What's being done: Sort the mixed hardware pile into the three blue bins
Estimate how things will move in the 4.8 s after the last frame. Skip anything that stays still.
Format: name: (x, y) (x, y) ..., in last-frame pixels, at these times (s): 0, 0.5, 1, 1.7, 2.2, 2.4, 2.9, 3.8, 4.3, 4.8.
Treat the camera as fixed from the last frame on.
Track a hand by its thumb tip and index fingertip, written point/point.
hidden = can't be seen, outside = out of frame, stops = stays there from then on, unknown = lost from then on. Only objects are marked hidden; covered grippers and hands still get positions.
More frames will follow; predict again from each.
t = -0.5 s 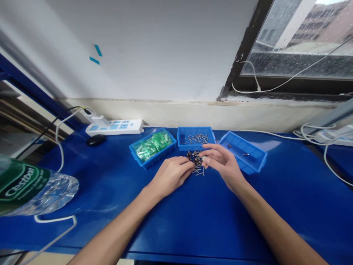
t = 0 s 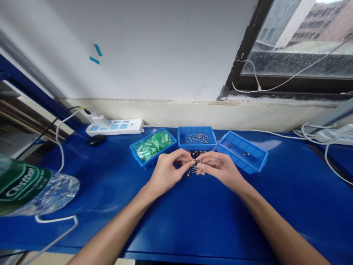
small dark screw: hidden hidden (190, 162) (225, 144) hidden hidden hidden hidden hidden hidden
small dark screw: hidden hidden hidden hidden (187, 162) (194, 164) (209, 150) hidden hidden hidden
small dark screw: hidden hidden hidden hidden hidden hidden hidden (184, 164) (194, 163) (202, 160)
left hand: (194, 163)/(192, 162) (182, 170)/(186, 167) (192, 164)/(191, 162) (186, 180)/(185, 170) (187, 165)/(189, 162) (194, 165)/(188, 160) (193, 166)/(190, 161) (183, 166)/(185, 166) (192, 163)/(191, 165) (192, 169)/(195, 164)
right hand: (198, 167)/(197, 161) (207, 157)/(206, 138) (201, 166)/(199, 158) (226, 144)/(228, 139) (208, 154)/(209, 147) (196, 168)/(196, 163) (211, 151)/(211, 148) (220, 147)/(222, 140) (199, 167)/(196, 164) (206, 158)/(202, 156)

